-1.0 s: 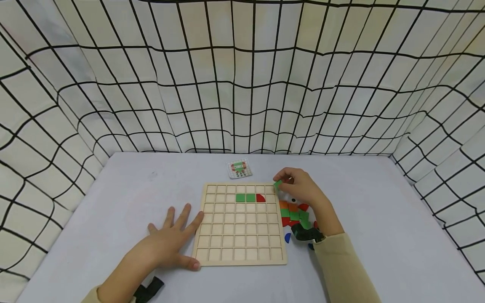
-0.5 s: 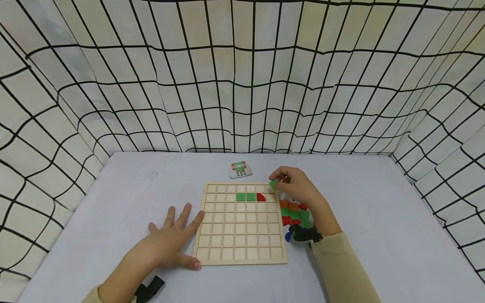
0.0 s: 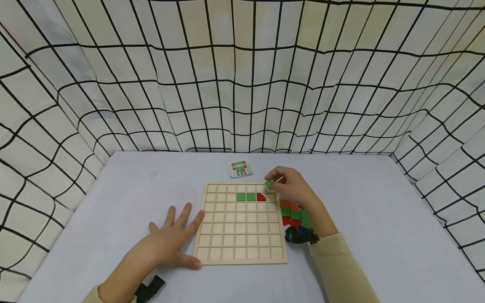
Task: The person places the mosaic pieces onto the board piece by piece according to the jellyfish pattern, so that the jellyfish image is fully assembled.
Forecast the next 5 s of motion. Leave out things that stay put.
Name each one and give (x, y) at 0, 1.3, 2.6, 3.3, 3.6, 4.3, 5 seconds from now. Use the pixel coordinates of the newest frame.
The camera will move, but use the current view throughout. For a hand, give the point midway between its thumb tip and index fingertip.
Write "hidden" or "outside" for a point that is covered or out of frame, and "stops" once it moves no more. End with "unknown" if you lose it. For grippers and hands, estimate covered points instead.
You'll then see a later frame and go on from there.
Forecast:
green square tile: (269, 184) (253, 185) (230, 196) stops
right hand: (259, 182) (244, 180) (222, 193) (222, 192) (238, 181) (272, 170) (271, 179)

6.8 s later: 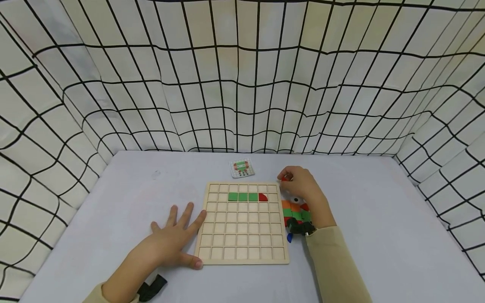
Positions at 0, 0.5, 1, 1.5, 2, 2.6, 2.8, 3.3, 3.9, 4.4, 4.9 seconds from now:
red quarter-circle tile: (284, 179) (281, 178) (268, 180) (254, 184) (239, 187) (222, 193) (221, 197) stops
right hand: (271, 181) (267, 179) (257, 178) (244, 182) (230, 185) (214, 190) (212, 193) stops

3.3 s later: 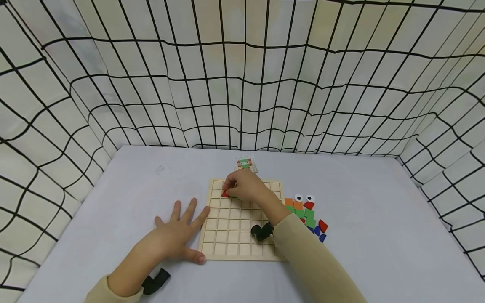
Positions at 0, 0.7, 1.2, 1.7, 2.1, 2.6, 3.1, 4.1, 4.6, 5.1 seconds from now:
right hand: (217, 192) (216, 192) (218, 190) (218, 192) (228, 185) (260, 180) (288, 177) (301, 193) (292, 205) (292, 201)

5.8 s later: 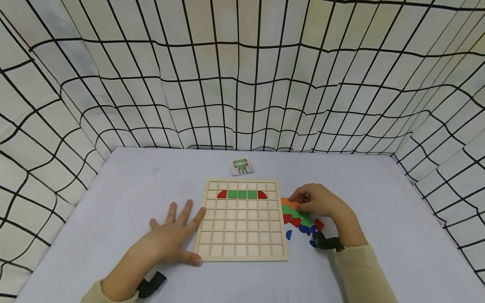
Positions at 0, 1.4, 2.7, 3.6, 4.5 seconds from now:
orange square tile: (293, 205) (287, 200) (267, 203) (262, 205) (262, 205)
right hand: (284, 205) (277, 197) (258, 202) (253, 206) (256, 205)

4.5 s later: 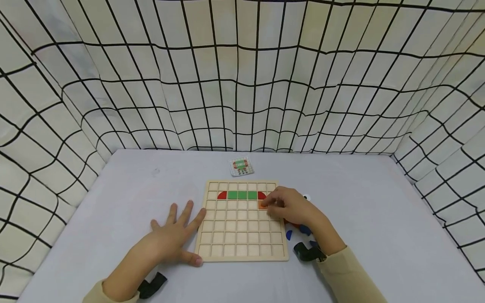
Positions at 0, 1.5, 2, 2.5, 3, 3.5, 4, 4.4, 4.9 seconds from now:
red quarter-circle tile: hidden (304, 205) (305, 205) (304, 200) (296, 197) (295, 195) (285, 199) (279, 200) (272, 206)
right hand: (256, 206) (294, 205) (294, 205) (291, 202) (281, 196) (279, 197) (273, 199) (269, 199) (262, 204)

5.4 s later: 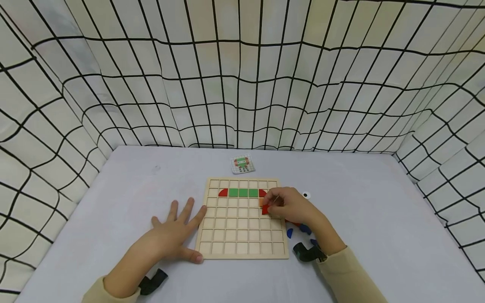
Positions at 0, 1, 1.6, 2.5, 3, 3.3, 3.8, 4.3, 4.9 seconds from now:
right hand: (257, 207) (256, 212) (257, 212) (258, 210) (258, 212) (268, 195) (286, 180) (290, 181) (292, 207)

